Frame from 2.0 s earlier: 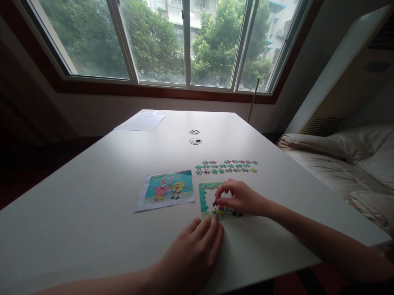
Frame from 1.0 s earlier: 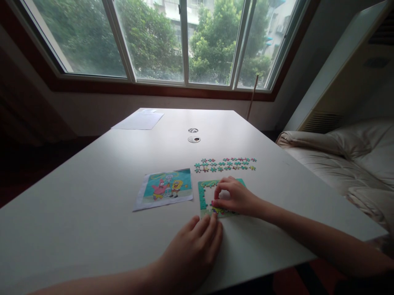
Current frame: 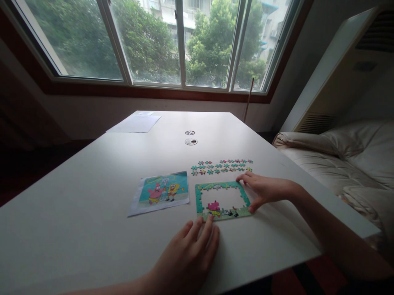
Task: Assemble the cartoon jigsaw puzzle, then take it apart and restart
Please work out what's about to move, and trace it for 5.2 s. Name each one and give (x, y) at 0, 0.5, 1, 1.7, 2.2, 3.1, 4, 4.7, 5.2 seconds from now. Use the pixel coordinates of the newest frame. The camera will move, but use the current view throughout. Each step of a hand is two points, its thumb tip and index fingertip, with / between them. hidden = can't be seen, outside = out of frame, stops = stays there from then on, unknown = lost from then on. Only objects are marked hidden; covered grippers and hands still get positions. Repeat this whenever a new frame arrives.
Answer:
right hand: (252, 214)/(236, 183) (252, 214)/(235, 183) (252, 214)/(235, 182) (254, 187)/(246, 171) (263, 168)/(257, 165) (262, 169)/(255, 166) (255, 163)/(251, 162) (219, 165)/(216, 165) (219, 167)/(217, 165)

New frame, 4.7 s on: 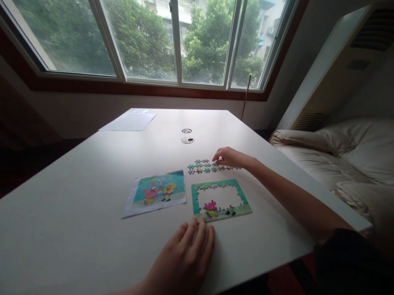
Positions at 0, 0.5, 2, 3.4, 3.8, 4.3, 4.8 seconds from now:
turquoise jigsaw piece: (215, 163) (215, 163) (202, 203) stops
left hand: (203, 251)/(214, 230) (205, 251)/(214, 230) (206, 250)/(213, 231) (209, 242)/(213, 221) (208, 241)/(213, 221) (208, 240)/(213, 220) (201, 232)/(211, 220)
right hand: (217, 164)/(213, 163) (216, 166)/(214, 163) (199, 210)/(202, 203) (241, 187)/(238, 182) (240, 186)/(238, 181) (240, 186)/(238, 181) (256, 163)/(253, 163)

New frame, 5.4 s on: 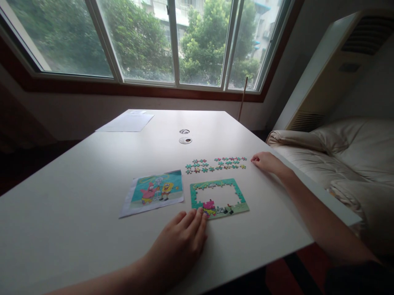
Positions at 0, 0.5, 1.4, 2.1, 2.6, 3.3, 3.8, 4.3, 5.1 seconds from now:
turquoise and pink jigsaw piece: (244, 159) (244, 159) (218, 189) (221, 194) (202, 193) (200, 197) stops
left hand: (204, 232)/(208, 218) (204, 233)/(209, 219) (204, 233)/(209, 218) (205, 234)/(209, 218) (204, 234)/(210, 219) (205, 235)/(210, 219) (204, 234)/(210, 218) (204, 234)/(209, 218) (135, 174)/(142, 166)
right hand: (254, 162)/(252, 163) (245, 160)/(244, 160) (222, 193)/(217, 190) (225, 199)/(224, 192) (204, 194)/(204, 192) (202, 199)/(201, 198) (204, 194)/(204, 193) (227, 175)/(227, 175) (227, 178)/(228, 180)

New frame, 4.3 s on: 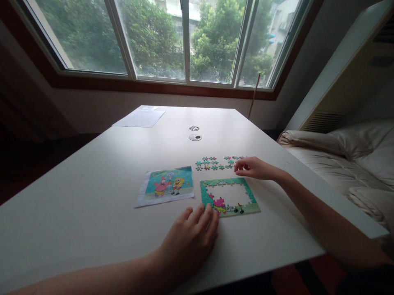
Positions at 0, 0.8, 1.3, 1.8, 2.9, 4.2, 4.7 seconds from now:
left hand: (214, 230)/(219, 215) (148, 168)/(154, 160) (152, 182)/(158, 160) (153, 180)/(159, 160) (152, 179)/(158, 160) (204, 221)/(209, 218) (204, 221)/(209, 219)
right hand: (237, 174)/(236, 174) (237, 177)/(237, 178) (236, 178)/(236, 178) (236, 178)/(236, 178) (238, 180)/(240, 181) (256, 160)/(256, 161) (250, 160)/(248, 160)

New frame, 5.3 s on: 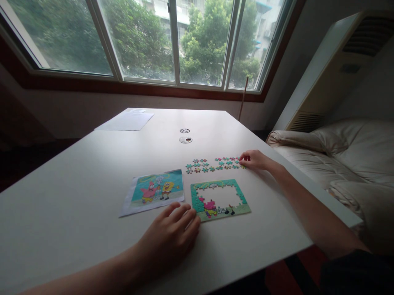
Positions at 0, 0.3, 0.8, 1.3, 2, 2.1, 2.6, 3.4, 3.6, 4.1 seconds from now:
turquoise jigsaw piece: (239, 162) (240, 162) (220, 166) (203, 186) (201, 193) stops
left hand: (195, 226)/(201, 223) (196, 226)/(201, 223) (196, 226)/(202, 223) (197, 225)/(201, 224) (197, 227)/(201, 225) (196, 227)/(201, 225) (196, 226)/(199, 228) (196, 233)/(207, 218) stops
right hand: (241, 162)/(240, 162) (241, 163)/(241, 163) (224, 168)/(217, 167) (204, 185)/(203, 183) (200, 193)/(198, 186) (201, 194)/(199, 187) (200, 194)/(202, 192) (231, 181)/(230, 181) stops

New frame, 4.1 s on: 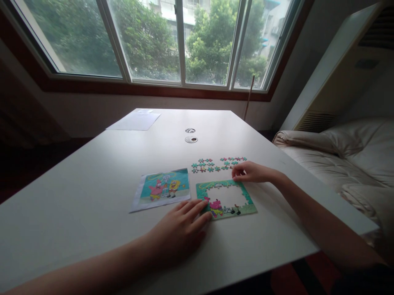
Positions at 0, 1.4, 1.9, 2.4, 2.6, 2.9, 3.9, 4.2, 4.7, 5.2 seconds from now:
pink and teal jigsaw piece: (244, 159) (233, 160) (215, 190) (213, 194) (213, 194) (213, 194) (215, 194) (215, 192) (214, 189) (214, 189)
left hand: (201, 229)/(212, 218) (200, 229)/(212, 218) (201, 230)/(212, 218) (202, 229)/(211, 219) (202, 229)/(212, 219) (202, 229)/(213, 218) (202, 228)/(212, 217) (202, 229)/(211, 218) (203, 215)/(208, 203) (208, 217)/(212, 203)
right hand: (235, 179)/(235, 180) (233, 163)/(229, 159) (217, 187)/(211, 189) (216, 193)/(216, 192) (217, 191)/(215, 192) (216, 194)/(215, 193) (220, 193)/(218, 194) (219, 193)/(219, 194) (214, 187)/(214, 189) (214, 189)/(215, 189)

